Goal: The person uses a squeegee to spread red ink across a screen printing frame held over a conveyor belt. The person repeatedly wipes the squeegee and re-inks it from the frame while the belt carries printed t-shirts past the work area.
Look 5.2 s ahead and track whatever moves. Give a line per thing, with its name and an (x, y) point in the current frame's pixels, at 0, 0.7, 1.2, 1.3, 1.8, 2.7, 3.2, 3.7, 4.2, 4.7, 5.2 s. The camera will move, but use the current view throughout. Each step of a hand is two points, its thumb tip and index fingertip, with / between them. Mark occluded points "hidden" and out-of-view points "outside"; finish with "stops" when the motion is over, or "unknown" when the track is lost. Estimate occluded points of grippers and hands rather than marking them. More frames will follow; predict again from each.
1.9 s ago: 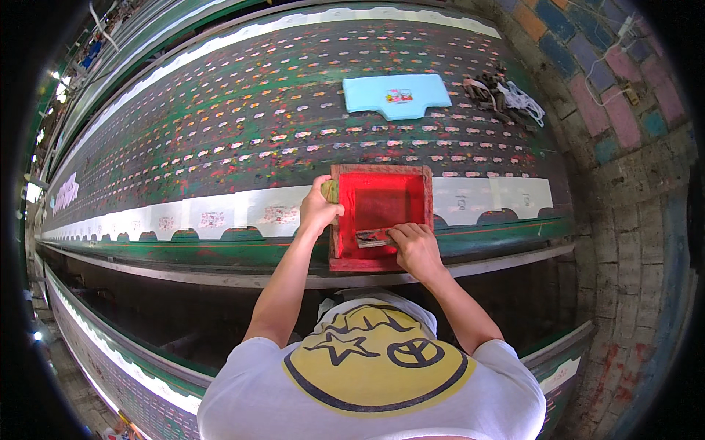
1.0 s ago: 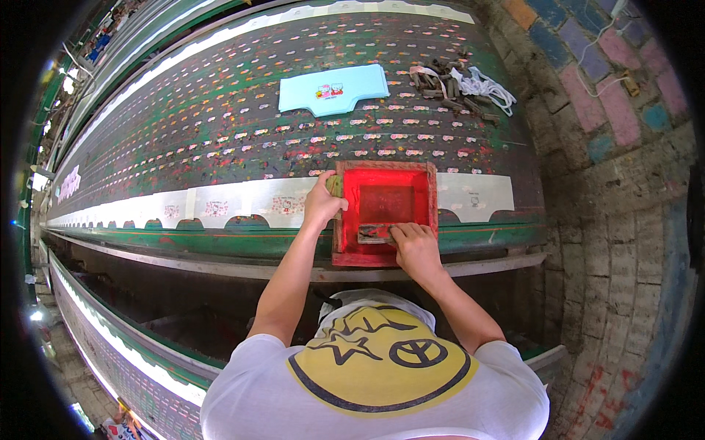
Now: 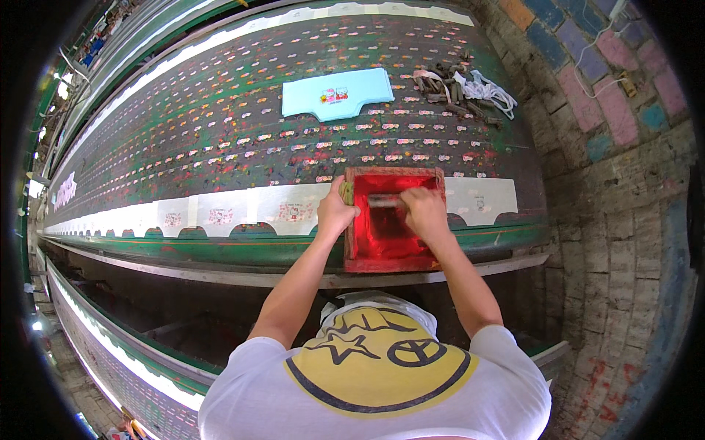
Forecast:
wooden screen printing frame: (394, 219) (446, 209) (468, 213) (468, 213) (470, 213) (469, 214) (504, 205) (561, 204) (568, 191) (549, 142) (524, 91)
paint-stained squeegee: (392, 201) (450, 230) (480, 231) (480, 231) (481, 235) (482, 246) (505, 240) (562, 233) (572, 219) (561, 167) (541, 112)
left hand: (355, 213)/(339, 177) (406, 206)/(388, 169) (436, 206)/(419, 172) (435, 206)/(419, 172) (436, 208)/(421, 174) (437, 207)/(422, 174) (472, 195)/(458, 160) (540, 195)/(533, 165) (554, 186)/(544, 159) (536, 143)/(518, 119) (509, 99)/(486, 81)
right hand: (408, 212)/(405, 204) (467, 238)/(463, 229) (493, 238)/(490, 229) (493, 239)/(490, 229) (495, 237)/(492, 230) (488, 263)/(489, 246) (540, 222)/(536, 215) (585, 219)/(578, 216) (587, 203)/(581, 202) (570, 144)/(563, 142) (543, 83)/(537, 83)

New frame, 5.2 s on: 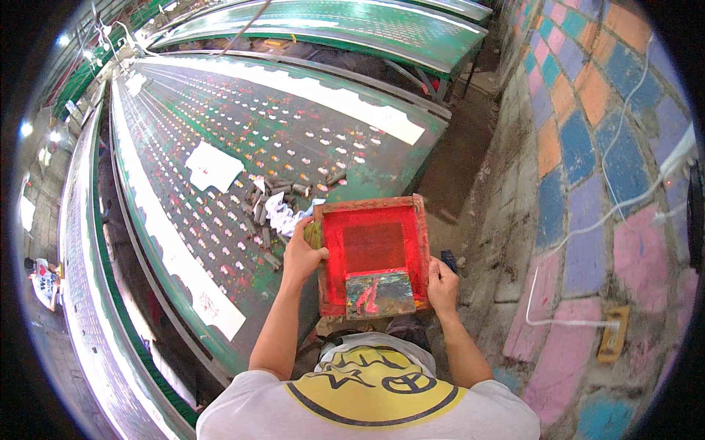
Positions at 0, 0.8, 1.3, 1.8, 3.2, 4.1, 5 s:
wooden screen printing frame: (372, 255) (450, 150) (460, 110) (441, 88) (430, 117) (406, 141) (387, 132)
paint-stained squeegee: (379, 295) (464, 177) (472, 131) (459, 103) (447, 110) (413, 125) (397, 118)
left hand: (326, 252)/(310, 218) (416, 151)/(396, 128) (433, 107)/(416, 91) (419, 90)/(397, 79) (447, 137)/(434, 153) (432, 158)/(432, 180) (409, 146)/(405, 169)
right hand: (433, 261)/(430, 257) (492, 148)/(487, 151) (494, 113)/(491, 116) (468, 83)/(464, 86) (415, 92)/(409, 98) (378, 119)/(374, 125) (364, 112)/(359, 119)

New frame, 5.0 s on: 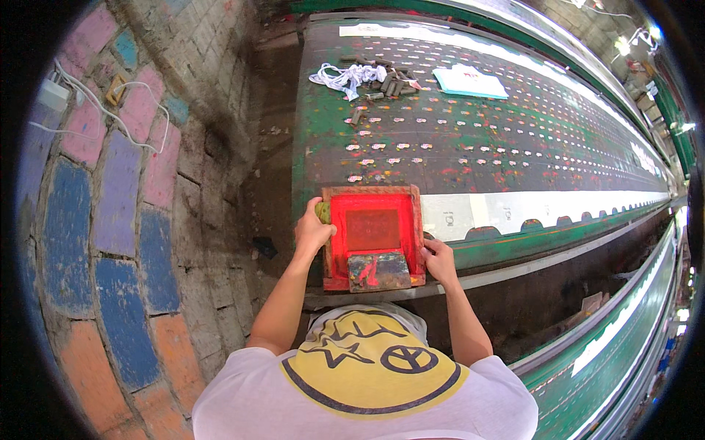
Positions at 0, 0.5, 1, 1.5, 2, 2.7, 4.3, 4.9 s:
paint-stained squeegee: (379, 272) (380, 273) (376, 269) (379, 271) (380, 272) (380, 271) (373, 261) (373, 217)
right hand: (421, 250)/(419, 238) (409, 255)/(412, 240) (388, 284)/(385, 269) (374, 250)/(375, 228) (375, 246)/(373, 226) (375, 246)/(372, 227) (390, 272)/(382, 257) (387, 225)/(383, 217)

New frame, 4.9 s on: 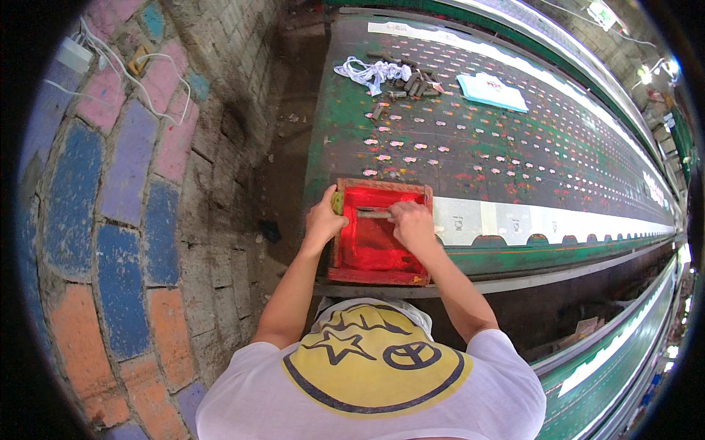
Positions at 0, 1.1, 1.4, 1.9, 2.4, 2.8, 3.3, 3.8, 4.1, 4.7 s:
wooden screen printing frame: (381, 231) (444, 231) (450, 234) (451, 235) (451, 235) (452, 237) (491, 231) (502, 235) stops
paint-stained squeegee: (383, 213) (449, 248) (458, 252) (462, 261) (455, 216) (457, 250) (498, 247) (514, 250) (516, 252) (518, 262)
left hand: (344, 222)/(332, 185) (409, 222)/(395, 186) (417, 226)/(403, 193) (418, 227)/(404, 194) (420, 226)/(406, 193) (420, 228)/(406, 195) (462, 223)/(448, 193) (477, 229)/(464, 199) stops
right hand: (396, 223)/(394, 214) (464, 259)/(461, 246) (471, 261)/(467, 249) (474, 271)/(471, 258) (468, 219)/(466, 213) (469, 260)/(466, 248) (511, 256)/(506, 244) (524, 257)/(520, 247) (524, 257)/(523, 249) (526, 268)/(524, 259)

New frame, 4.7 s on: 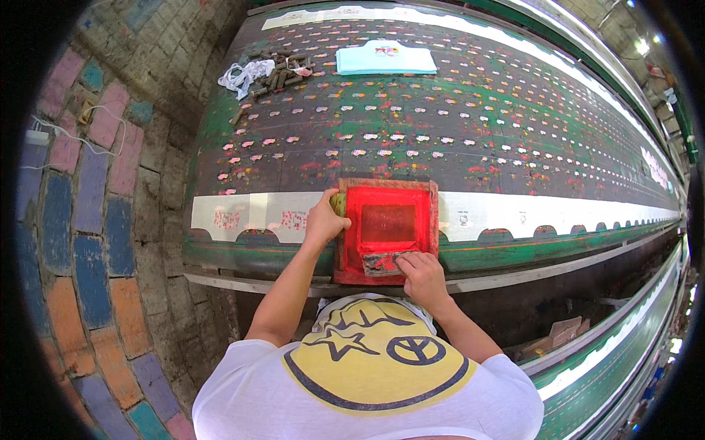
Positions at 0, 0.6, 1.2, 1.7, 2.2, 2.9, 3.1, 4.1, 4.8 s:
wooden screen printing frame: (387, 231) (388, 230) (423, 224) (456, 229) (454, 228) (458, 230) (465, 227) (508, 228) (511, 228)
paint-stained squeegee: (391, 264) (387, 211) (424, 240) (462, 244) (463, 252) (465, 251) (474, 246) (521, 242) (527, 254)
left hand: (346, 224)/(333, 192) (350, 222)/(336, 189) (383, 216)/(369, 183) (421, 223)/(408, 190) (421, 222)/(406, 191) (424, 224)/(409, 192) (432, 221)/(416, 188) (484, 222)/(470, 193) (487, 223)/(473, 194)
right hand: (405, 272)/(400, 261) (402, 220)/(398, 210) (444, 250)/(436, 238) (477, 251)/(471, 241) (475, 257)/(473, 251) (477, 258)/(473, 248) (487, 253)/(482, 243) (530, 248)/(528, 241) (536, 260)/(533, 253)

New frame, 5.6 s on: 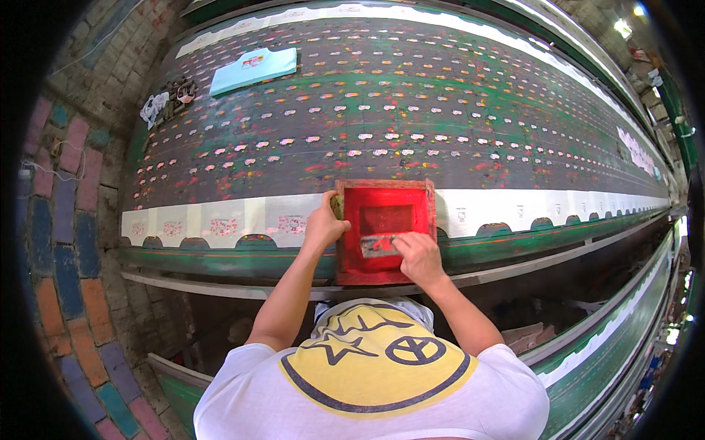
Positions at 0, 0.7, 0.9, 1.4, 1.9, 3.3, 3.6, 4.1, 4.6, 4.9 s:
wooden screen printing frame: (386, 231) (452, 225) (452, 226) (455, 226) (454, 225) (510, 222) stops
paint-stained squeegee: (387, 244) (460, 239) (461, 240) (464, 241) (467, 231) (522, 237) (522, 238) (523, 241) (517, 197) (523, 239)
left hand: (347, 226)/(333, 193) (417, 221)/(403, 188) (419, 221)/(404, 189) (422, 222)/(405, 191) (420, 222)/(406, 191) (487, 218)/(472, 190) stops
right hand: (402, 250)/(397, 243) (472, 243)/(468, 237) (474, 244)/(471, 239) (476, 246)/(472, 239) (480, 232)/(478, 229) (531, 239)/(528, 234) (530, 242)/(527, 236) (530, 246)/(529, 240) (524, 198)/(524, 195) (531, 242)/(529, 237)

